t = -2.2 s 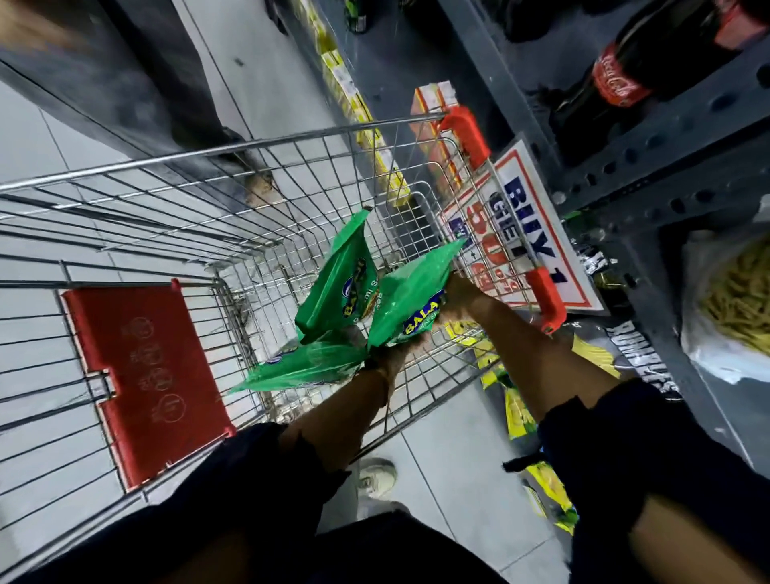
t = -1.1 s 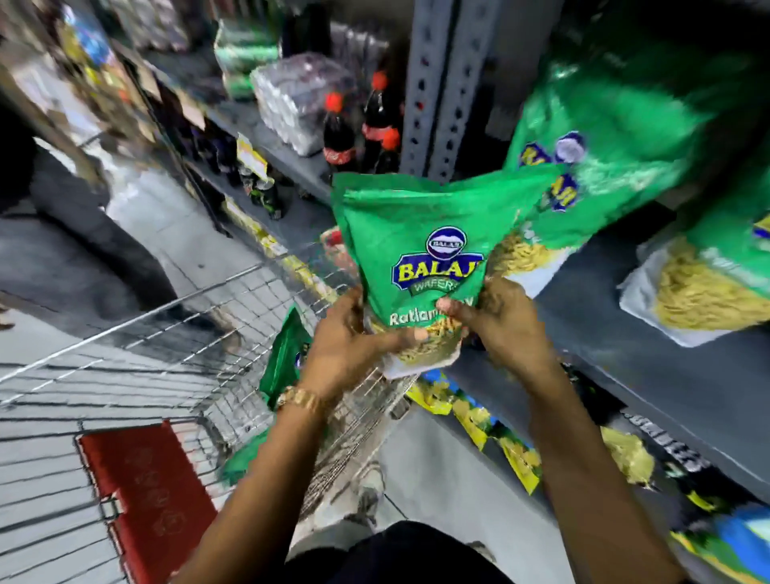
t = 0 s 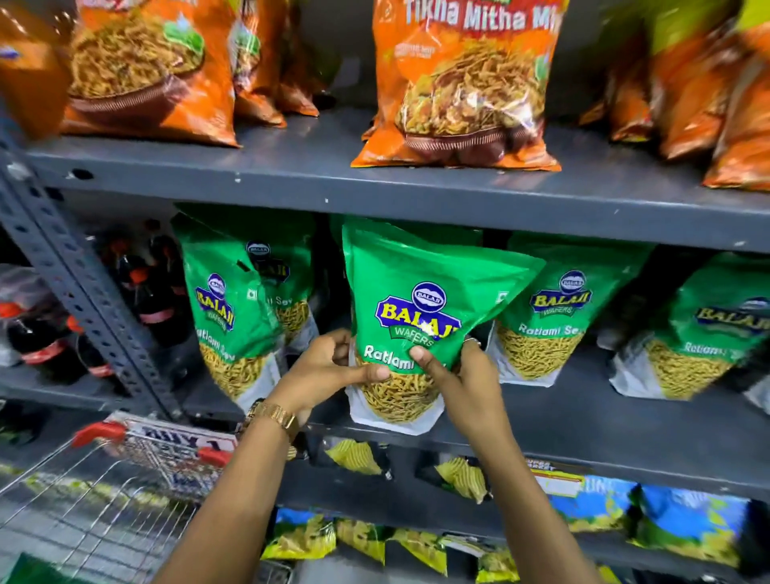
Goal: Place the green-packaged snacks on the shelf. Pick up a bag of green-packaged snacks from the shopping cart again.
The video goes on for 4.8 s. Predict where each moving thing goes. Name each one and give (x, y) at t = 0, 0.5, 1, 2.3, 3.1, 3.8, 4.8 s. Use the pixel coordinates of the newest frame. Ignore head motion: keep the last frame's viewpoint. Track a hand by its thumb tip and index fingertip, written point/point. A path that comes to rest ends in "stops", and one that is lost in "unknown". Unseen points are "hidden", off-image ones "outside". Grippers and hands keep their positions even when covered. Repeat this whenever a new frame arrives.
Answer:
green Balaji snack bag: (415, 319) (405, 332) (404, 321) stops
green Balaji snack bag: outside outside outside outside outside (322, 453) (578, 350)
left hand: (384, 375)/(378, 347) (378, 375)/(369, 354) (233, 417)/(233, 397) outside outside (306, 514)/(317, 418) (550, 358)/(544, 350)
right hand: (411, 346)/(425, 342) (402, 359)/(436, 338) (257, 441)/(274, 392) outside outside (358, 456)/(381, 458) (603, 356)/(630, 384)

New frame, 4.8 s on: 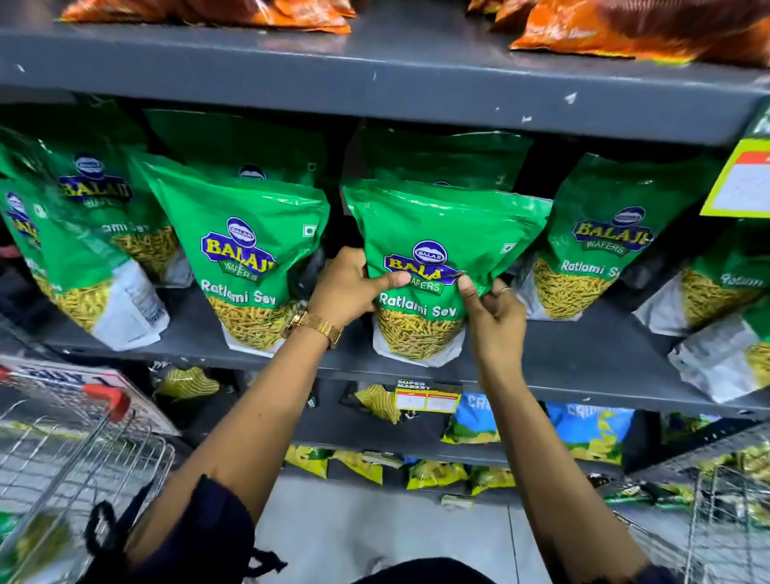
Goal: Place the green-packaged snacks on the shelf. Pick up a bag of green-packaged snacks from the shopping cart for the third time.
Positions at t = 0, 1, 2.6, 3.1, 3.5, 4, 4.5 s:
green Balaji snack bag: outside outside outside outside outside (220, 330) (603, 337)
left hand: (408, 279)/(404, 270) outside outside outside outside (178, 392)/(193, 377) (536, 386)/(489, 367)
right hand: (461, 274)/(481, 302) (12, 444)/(18, 431) outside outside outside (210, 431)/(250, 411) (560, 426)/(573, 405)

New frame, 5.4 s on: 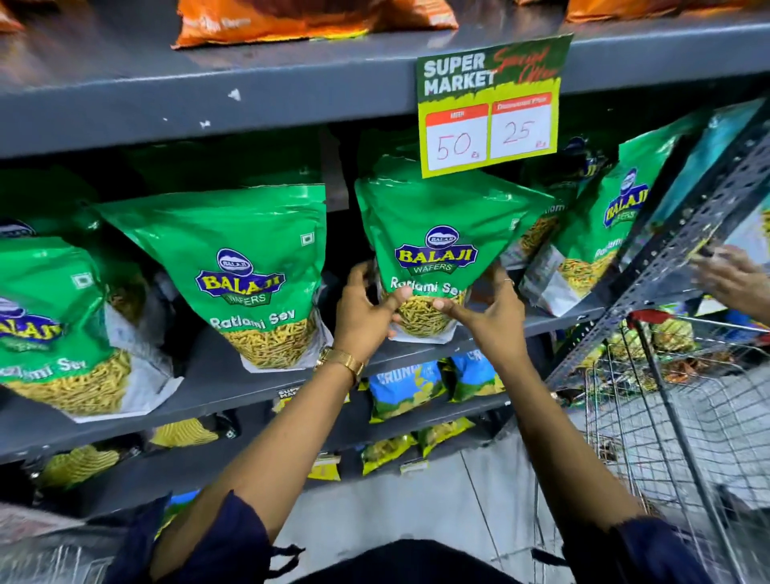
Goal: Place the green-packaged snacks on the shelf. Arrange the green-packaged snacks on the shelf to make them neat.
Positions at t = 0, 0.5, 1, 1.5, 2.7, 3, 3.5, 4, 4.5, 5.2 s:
green Balaji snack bag: (241, 275) (241, 275) (241, 275) (241, 275) (241, 275) (241, 275) (241, 275) (241, 275) (266, 272) (279, 273)
green Balaji snack bag: (436, 247) (439, 248) (439, 248) (439, 248) (438, 251) (447, 248) (451, 246) (457, 248) stops
green Balaji snack bag: (608, 219) (608, 219) (599, 204) (594, 208) (610, 208) (610, 208) (610, 208) (610, 208) hidden hidden
left hand: (410, 281)/(377, 258) (514, 344)/(490, 287) (598, 295)/(530, 247) (569, 289)/(527, 241) (428, 279)/(354, 269) (433, 279)/(407, 266) (432, 283)/(413, 270) (317, 340)/(238, 315) (221, 300)/(236, 298) (227, 302)/(243, 290)
right hand: (430, 299)/(469, 263) (581, 265)/(609, 243) (573, 272)/(597, 250) (572, 273)/(595, 238) (436, 296)/(462, 252) (446, 276)/(451, 246) (454, 271)/(462, 232) (368, 406)/(384, 309) (267, 305)/(295, 271) (261, 302)/(283, 273)

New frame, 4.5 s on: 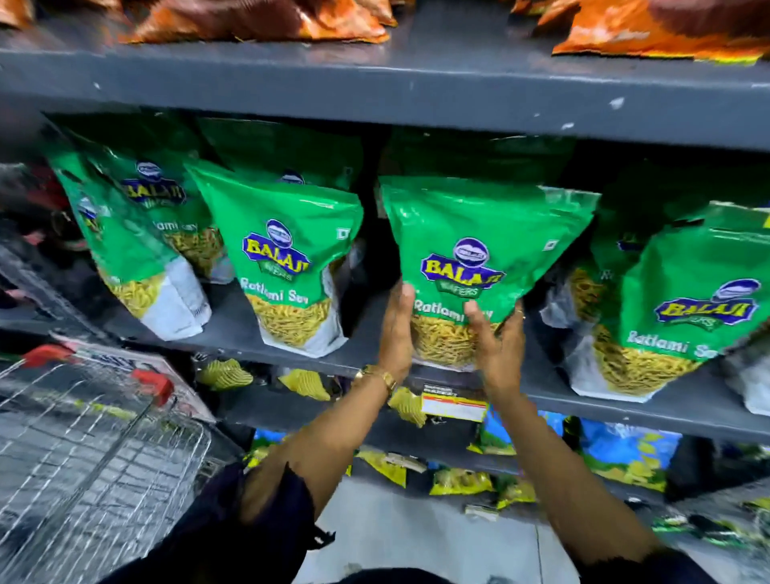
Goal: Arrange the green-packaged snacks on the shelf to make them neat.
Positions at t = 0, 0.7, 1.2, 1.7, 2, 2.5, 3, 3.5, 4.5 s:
green Balaji snack bag: (282, 259) (282, 259) (282, 259) (308, 254) (311, 257) (304, 255) (276, 254) stops
green Balaji snack bag: (463, 271) (474, 275) (482, 282) stops
green Balaji snack bag: (130, 247) (130, 247) (130, 247) (130, 247) (130, 247) (130, 247) (130, 247) (147, 226) (155, 234)
left hand: (422, 284)/(416, 285) (435, 288)/(432, 280) (255, 323)/(238, 298) (268, 263)/(273, 256) (261, 269)/(283, 268) (249, 263)/(287, 273) (98, 289)/(81, 241) (87, 221)/(147, 232) (89, 240)/(136, 247)
right hand: (467, 303)/(492, 278) (465, 298)/(480, 276) (324, 378)/(366, 322) (273, 278)/(332, 252) (282, 279)/(334, 257) (283, 279)/(307, 262) (104, 380)/(171, 308) (71, 273)/(180, 256) (146, 262)/(134, 237)

